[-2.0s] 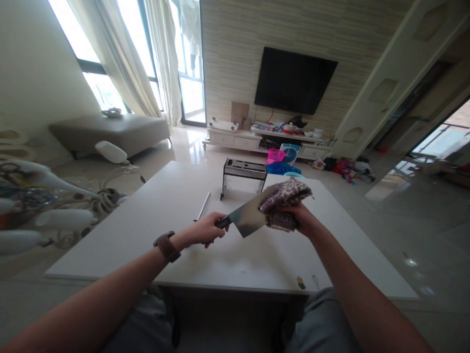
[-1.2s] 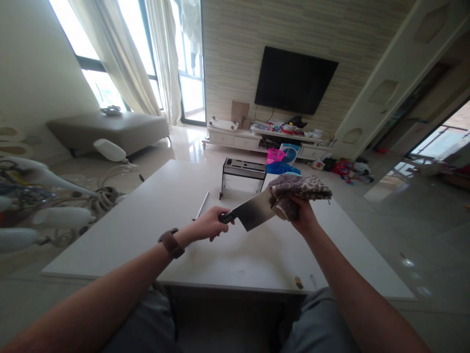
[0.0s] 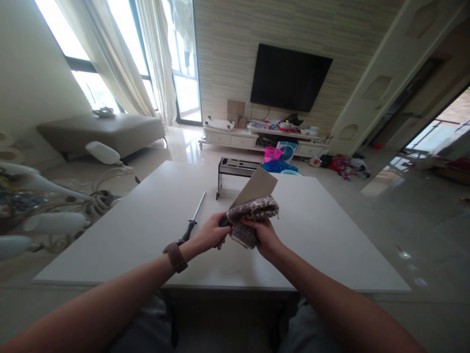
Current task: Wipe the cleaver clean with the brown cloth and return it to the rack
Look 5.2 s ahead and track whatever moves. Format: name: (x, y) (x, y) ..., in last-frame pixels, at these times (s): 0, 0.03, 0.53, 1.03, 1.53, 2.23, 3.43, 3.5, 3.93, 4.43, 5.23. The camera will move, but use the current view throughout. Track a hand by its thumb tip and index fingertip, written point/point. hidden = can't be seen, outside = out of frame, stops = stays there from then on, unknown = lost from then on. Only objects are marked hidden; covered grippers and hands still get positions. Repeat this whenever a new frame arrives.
steel cleaver with black handle: (253, 191) (253, 191) (246, 206) (227, 193) (222, 194) (251, 201) (223, 200) (217, 193) (217, 191) (219, 190) (227, 192)
brown patterned cloth: (250, 217) (250, 217) (279, 199) (290, 192) (253, 211) (264, 213) (294, 197) (288, 199) (265, 213) (253, 224) (241, 248)
left hand: (231, 230)/(235, 224) (232, 231)/(236, 225) (228, 233)/(228, 230) (211, 229)/(208, 228) (228, 244)/(215, 241) (253, 258)/(245, 251) (232, 244)/(219, 246) (230, 235)/(220, 240) (231, 216)/(231, 224) (242, 227)/(232, 232) (241, 234)/(242, 233)
right hand: (242, 219)/(245, 213) (241, 220)/(244, 215) (270, 198)/(273, 196) (282, 189)/(282, 185) (245, 217)/(246, 209) (254, 214)/(257, 210) (290, 193)/(285, 190) (286, 198)/(282, 194) (270, 223)/(266, 217) (262, 227)/(261, 218) (235, 228)/(236, 225)

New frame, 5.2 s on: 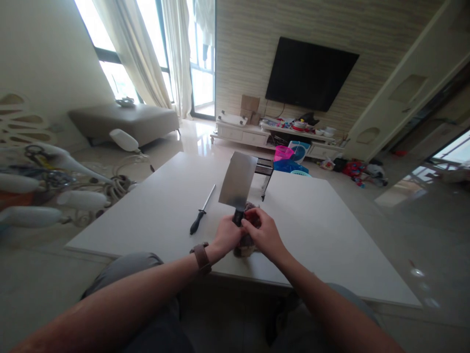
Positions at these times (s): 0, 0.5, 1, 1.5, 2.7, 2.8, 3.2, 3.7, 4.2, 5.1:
steel cleaver with black handle: (238, 185) (258, 185) (294, 164) (253, 187) (247, 205) (241, 195) (232, 199) (241, 220) (239, 210) (241, 218)
brown patterned cloth: (247, 240) (249, 245) (253, 241) (224, 192) (228, 190) (221, 186) (203, 174) (209, 208) (205, 190) (215, 202)
left hand: (248, 226)/(248, 226) (253, 230)/(254, 230) (253, 230)/(254, 228) (222, 186)/(231, 185) (225, 182)/(225, 183) (218, 176)/(218, 179) (203, 167)/(206, 169) (217, 201)/(219, 197) (210, 182)/(212, 181) (221, 194)/(221, 194)
right hand: (243, 220)/(244, 217) (243, 217)/(248, 217) (277, 193)/(281, 192) (260, 207)/(264, 206) (241, 220)/(246, 223) (241, 219)/(246, 223) (248, 215)/(250, 223) (257, 229)/(261, 236) (259, 222)/(263, 229) (257, 229)/(261, 235)

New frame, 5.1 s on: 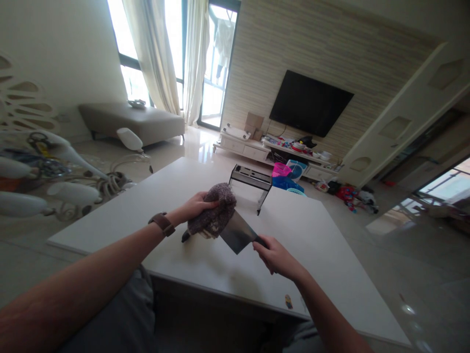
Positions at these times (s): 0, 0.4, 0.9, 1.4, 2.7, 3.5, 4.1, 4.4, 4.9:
steel cleaver with black handle: (236, 230) (235, 231) (235, 231) (234, 230) (226, 214) (238, 189) stops
brown patterned cloth: (214, 211) (213, 211) (214, 211) (214, 207) (207, 187) (234, 215) stops
left hand: (221, 204)/(220, 204) (221, 204)/(221, 203) (221, 204)/(220, 204) (221, 200)/(218, 200) (205, 180)/(211, 180) (235, 207)/(237, 206) stops
right hand: (252, 243)/(255, 250) (251, 243)/(255, 251) (251, 244)/(254, 251) (250, 242)/(254, 250) (238, 233)/(240, 241) (247, 228)/(247, 237) stops

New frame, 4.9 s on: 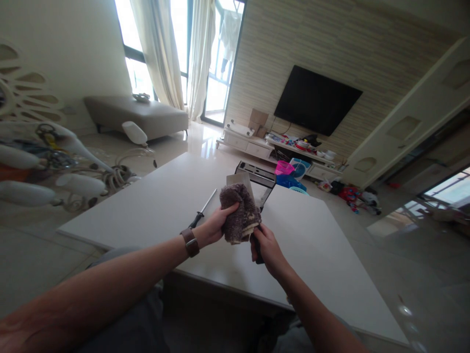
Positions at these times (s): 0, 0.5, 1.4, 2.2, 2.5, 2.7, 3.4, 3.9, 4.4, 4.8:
steel cleaver with black handle: (245, 185) (245, 186) (248, 195) (240, 198) (245, 193) (243, 178) (251, 189) (243, 183) (245, 195) (243, 201)
brown patterned cloth: (239, 212) (240, 212) (235, 200) (221, 191) (230, 195) (239, 205) (231, 195) (234, 205) (221, 189) (226, 194)
left hand: (240, 204)/(243, 204) (241, 205)/(242, 204) (237, 193)/(235, 192) (222, 183)/(223, 183) (230, 189)/(231, 188) (241, 201)/(242, 199) (235, 199)/(234, 190) (242, 207)/(240, 200) (226, 188)/(227, 186) (230, 191)/(234, 190)
right hand: (251, 226)/(251, 232) (251, 226)/(251, 232) (248, 224)/(248, 229) (250, 211)/(249, 217) (252, 210)/(253, 218) (254, 214)/(253, 222) (265, 210)/(264, 216) (249, 207)/(249, 216) (255, 216)/(256, 221) (247, 221)/(249, 227)

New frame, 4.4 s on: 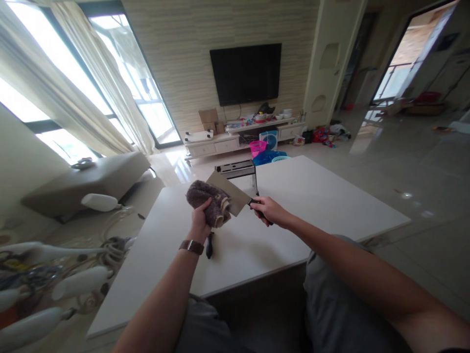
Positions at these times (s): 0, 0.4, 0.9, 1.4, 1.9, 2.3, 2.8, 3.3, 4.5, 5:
steel cleaver with black handle: (231, 194) (233, 200) (234, 206) (234, 206) (235, 207) (235, 205) (231, 204) (239, 211) (238, 216) (240, 218)
left hand: (213, 199)/(213, 196) (218, 199)/(222, 196) (220, 201)/(222, 198) (220, 201)/(223, 198) (220, 201)/(222, 198) (221, 202)/(223, 199) (211, 197)/(211, 195) unknown
right hand: (250, 205)/(253, 209) (246, 214)/(251, 217) (245, 217)/(249, 220) (246, 217)/(250, 220) (245, 218)/(250, 220) (246, 218)/(250, 220) (249, 211)/(253, 214) (262, 210)/(263, 214) (256, 215)/(262, 218) (258, 216)/(262, 219)

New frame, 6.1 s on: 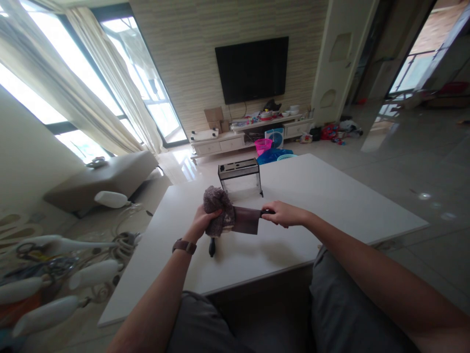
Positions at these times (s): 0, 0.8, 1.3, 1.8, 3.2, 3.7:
steel cleaver with black handle: (244, 220) (236, 208) (233, 208) (227, 213) (228, 213) (229, 202)
brown patterned cloth: (218, 210) (199, 200) (210, 202) (194, 201) hidden (197, 202)
left hand: (223, 210)/(219, 203) (203, 196)/(205, 194) (214, 197)/(217, 195) (196, 194)/(200, 192) unknown
right hand: (261, 219)/(265, 220) (258, 209)/(262, 213) (245, 215)/(250, 219) (244, 216)/(250, 220) (245, 218)/(249, 223) (248, 211)/(253, 218)

